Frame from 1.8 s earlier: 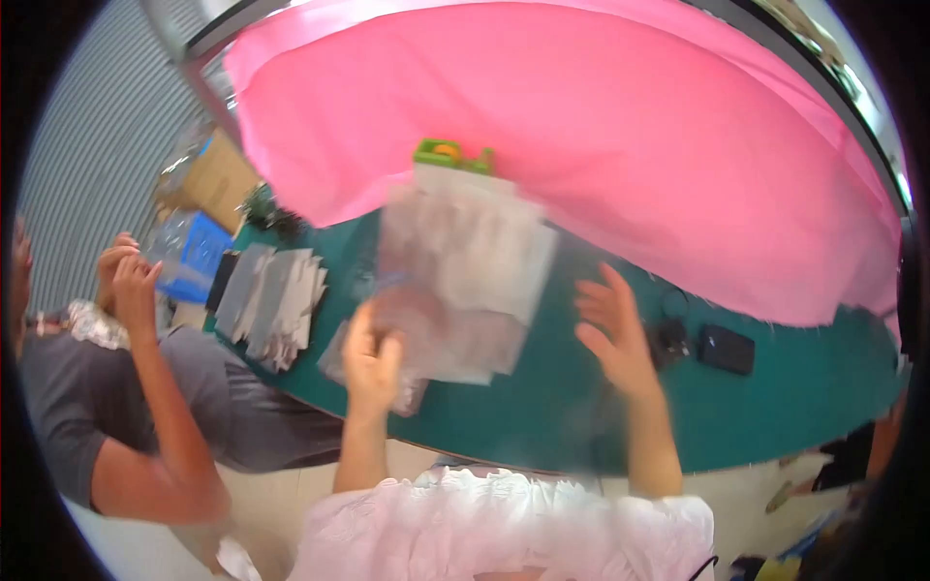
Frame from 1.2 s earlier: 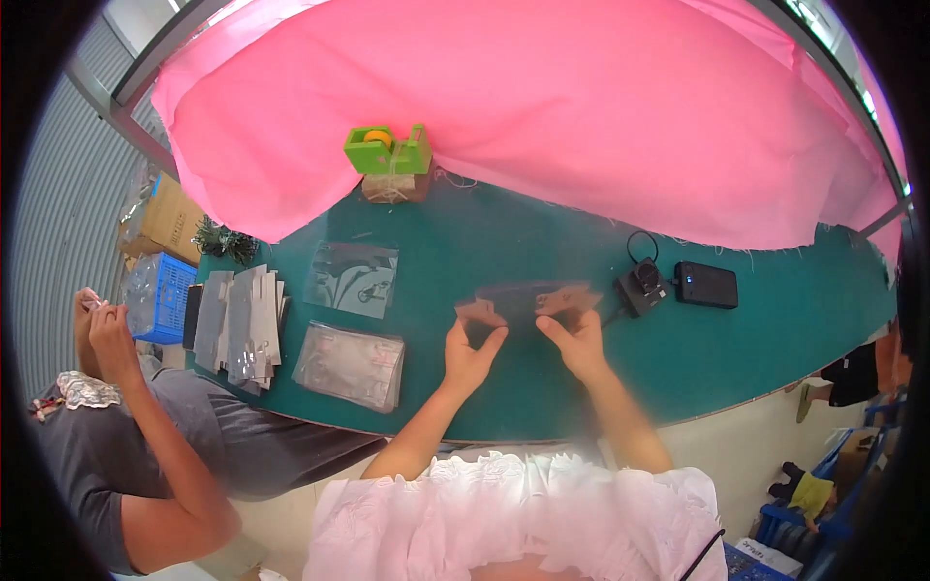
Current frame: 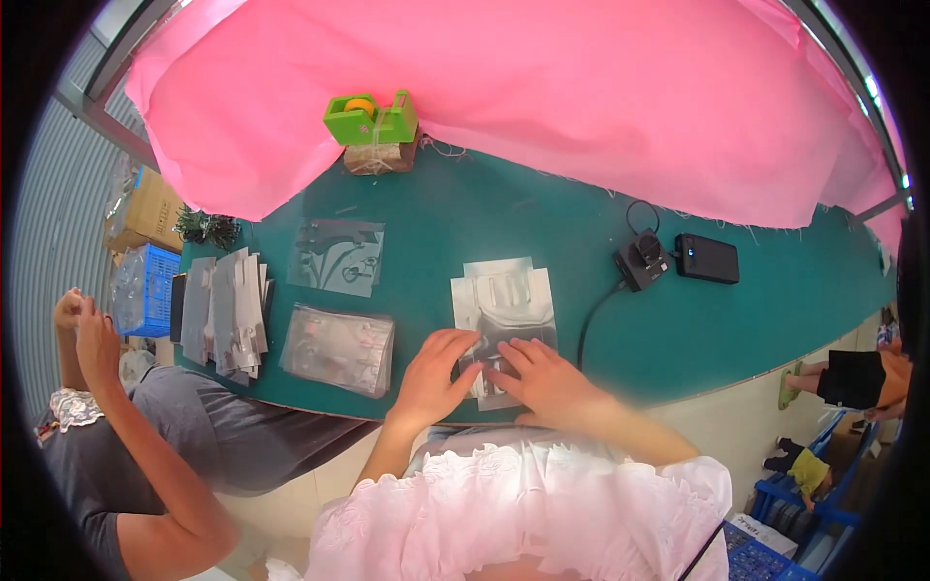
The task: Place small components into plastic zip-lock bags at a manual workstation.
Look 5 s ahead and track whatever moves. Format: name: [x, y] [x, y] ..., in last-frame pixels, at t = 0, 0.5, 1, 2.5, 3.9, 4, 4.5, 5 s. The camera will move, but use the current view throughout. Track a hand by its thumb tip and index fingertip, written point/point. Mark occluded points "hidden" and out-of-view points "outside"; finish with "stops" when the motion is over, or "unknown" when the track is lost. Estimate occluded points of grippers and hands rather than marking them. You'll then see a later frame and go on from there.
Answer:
clear plastic bag: hidden hidden [555, 240] [549, 211] [524, 204] [525, 206] [533, 210] [523, 216]
left hand: [477, 365]/[479, 335] [474, 357]/[475, 328] [479, 306]/[472, 273] [551, 213]/[557, 157] [527, 198]/[537, 167] [530, 202]/[533, 178] [534, 212]/[525, 191] [520, 219]/[515, 200]
right hand: [522, 410]/[493, 371] [527, 392]/[517, 377] [612, 271]/[608, 267] [572, 180]/[576, 159] [554, 203]/[548, 171] [554, 201]/[550, 172] [571, 202]/[564, 176] [575, 200]/[567, 178]

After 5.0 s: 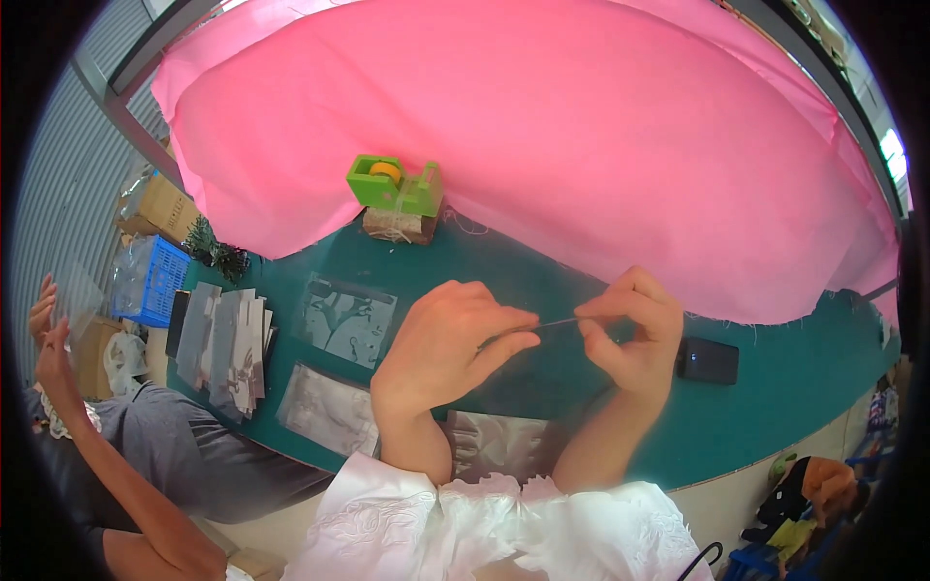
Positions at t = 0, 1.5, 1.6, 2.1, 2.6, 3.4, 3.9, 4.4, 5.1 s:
clear plastic bag: [538, 341] [531, 315] [530, 318] [534, 326] [550, 332] [560, 335] [559, 345] [568, 334] [564, 337]
left hand: [535, 346]/[532, 322] [556, 323]/[576, 257] [556, 325]/[575, 258] [558, 326]/[559, 309] [561, 323]/[565, 307] [559, 327]/[556, 320] [554, 327]/[556, 310] [544, 330]/[542, 316] [532, 329]/[524, 324]
right hand: [592, 328]/[588, 309] [576, 320]/[589, 290] [576, 325]/[579, 293] [580, 322]/[581, 303] [598, 311]/[603, 298] [627, 303]/[634, 294] [638, 296]/[644, 288] [644, 295]/[650, 285] [648, 293]/[653, 282]

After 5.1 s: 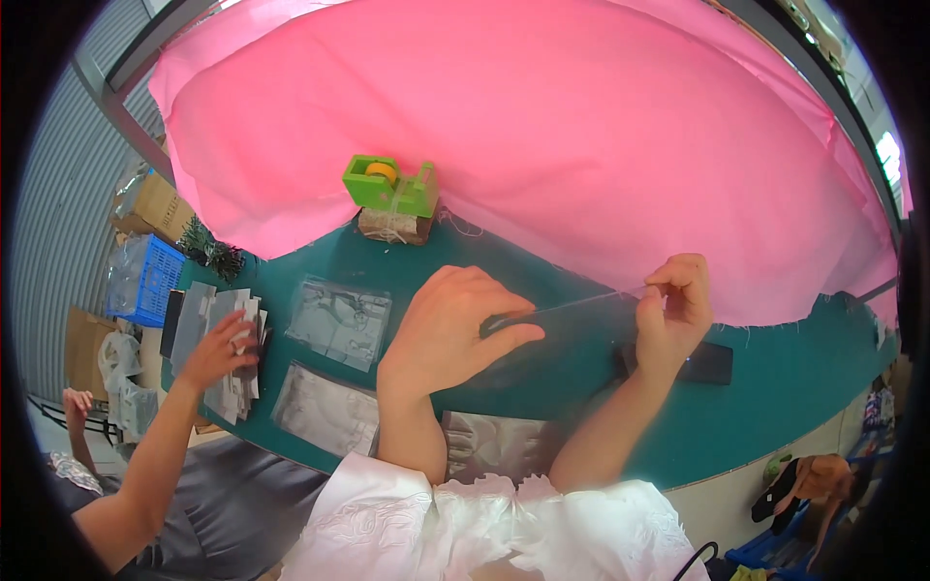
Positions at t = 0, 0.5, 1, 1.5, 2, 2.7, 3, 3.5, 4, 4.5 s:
clear plastic bag: [564, 337] [560, 325] [569, 328] [531, 297] [542, 327] [540, 319] [538, 321] [539, 324] [541, 328] [544, 305]
left hand: [532, 329]/[524, 324] [513, 318]/[515, 299] [512, 317]/[515, 301] [473, 274]/[476, 228] [529, 313]/[546, 280] [532, 310]/[540, 261] [535, 314]/[539, 287] [523, 321]/[528, 297] [517, 319]/[520, 296] [478, 273]/[485, 256]
right hand: [647, 294]/[652, 284] [646, 287]/[651, 277] [664, 289]/[670, 282] [586, 298]/[581, 290] [550, 315]/[561, 298] [555, 301]/[556, 280] [553, 298]/[561, 290] [554, 299]/[567, 293] [577, 295]/[585, 291] [634, 269]/[629, 267]

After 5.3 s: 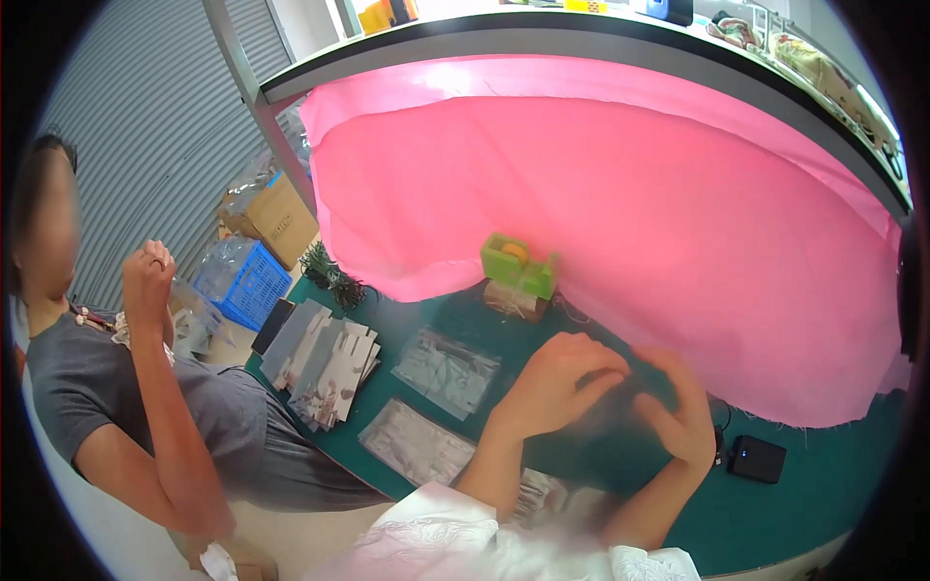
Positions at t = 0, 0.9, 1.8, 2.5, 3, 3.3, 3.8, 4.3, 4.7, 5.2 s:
clear plastic bag: [610, 407] [644, 398] [646, 400] [647, 406] [632, 416] [636, 418] [642, 414] [639, 409] [643, 415] [647, 416]
left hand: [615, 378]/[621, 368] [641, 398]/[653, 351] [644, 400]/[661, 371] [645, 399]/[661, 373] [648, 409]/[662, 381] [644, 407]/[656, 381] [631, 411]/[644, 391] [627, 394]/[631, 385] [623, 401]/[626, 392] [619, 406]/[633, 397]
right hand: [642, 393]/[645, 353] [658, 393]/[670, 373] [665, 399]/[671, 386] [680, 396]/[687, 383] [691, 389]/[698, 381] [696, 390]/[704, 381] [694, 389]/[700, 377] [702, 387]/[712, 374] [719, 385]/[727, 376] [725, 386]/[732, 380]

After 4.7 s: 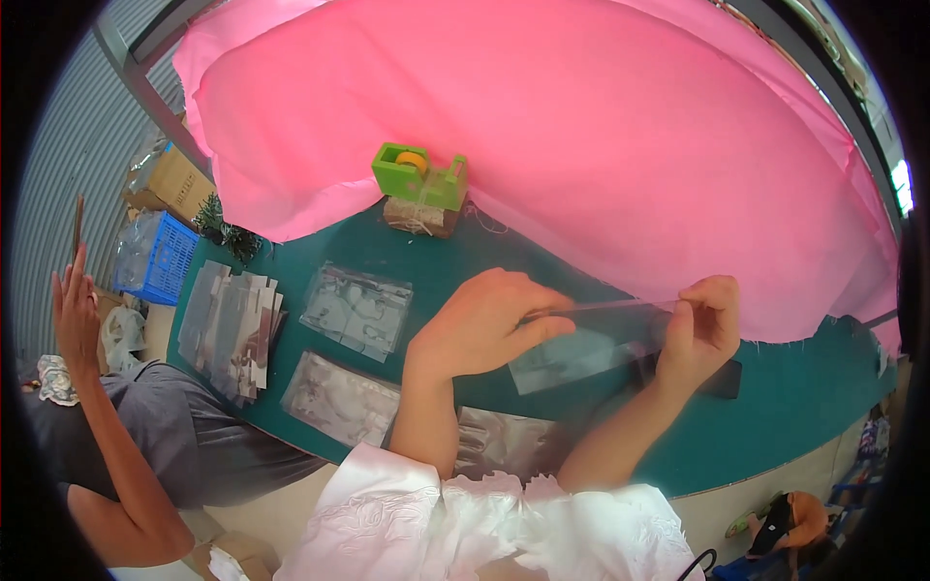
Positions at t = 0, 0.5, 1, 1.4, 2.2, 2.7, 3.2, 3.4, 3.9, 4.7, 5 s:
clear plastic bag: [589, 344] [593, 347] [592, 351] [593, 365] [516, 357] [509, 357] [514, 345] [518, 339] [527, 352] stops
left hand: [560, 327]/[563, 315] [556, 334]/[572, 321] [550, 337]/[569, 318] [542, 345]/[567, 318] [491, 365]/[491, 367] [492, 372]/[482, 358] [496, 361]/[491, 308] [499, 348]/[495, 297] [503, 346]/[506, 325] [475, 454]/[483, 444] [451, 452]/[457, 443]
right hand: [675, 306]/[685, 296] [683, 307]/[692, 301] [684, 307]/[691, 304] [686, 317]/[695, 312] [586, 371]/[584, 362] [553, 362]/[557, 351] [542, 358]/[549, 299] [534, 358]/[552, 296] [485, 466]/[477, 441] [493, 497]/[488, 474] [496, 475]/[495, 466]

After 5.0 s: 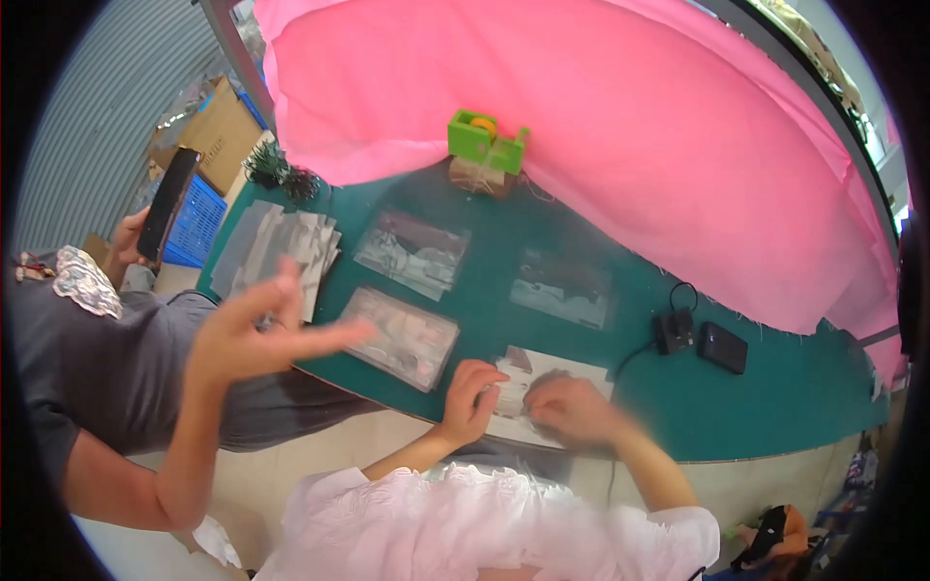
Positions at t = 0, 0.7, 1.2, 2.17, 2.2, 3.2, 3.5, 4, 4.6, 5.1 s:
clear plastic bag: [538, 395] [587, 291] [617, 275] [588, 259] [588, 259] [614, 280] [630, 302] [626, 287] [625, 270] [625, 267]
left hand: [497, 388]/[503, 379] [574, 332]/[575, 273] [607, 292]/[631, 247] [576, 267]/[585, 241] [577, 265]/[585, 241] [603, 280]/[599, 256] [618, 288]/[617, 261] [607, 283]/[613, 248] [583, 252]/[598, 218] [582, 243]/[603, 215]
right hand: [536, 415]/[534, 407] [630, 313]/[627, 320] [639, 284]/[648, 257] [595, 247]/[603, 236] [597, 250]/[604, 238] [647, 261]/[651, 251] [668, 269]/[671, 264] [661, 261]/[669, 256] [670, 248]/[677, 245] [669, 250]/[672, 246]

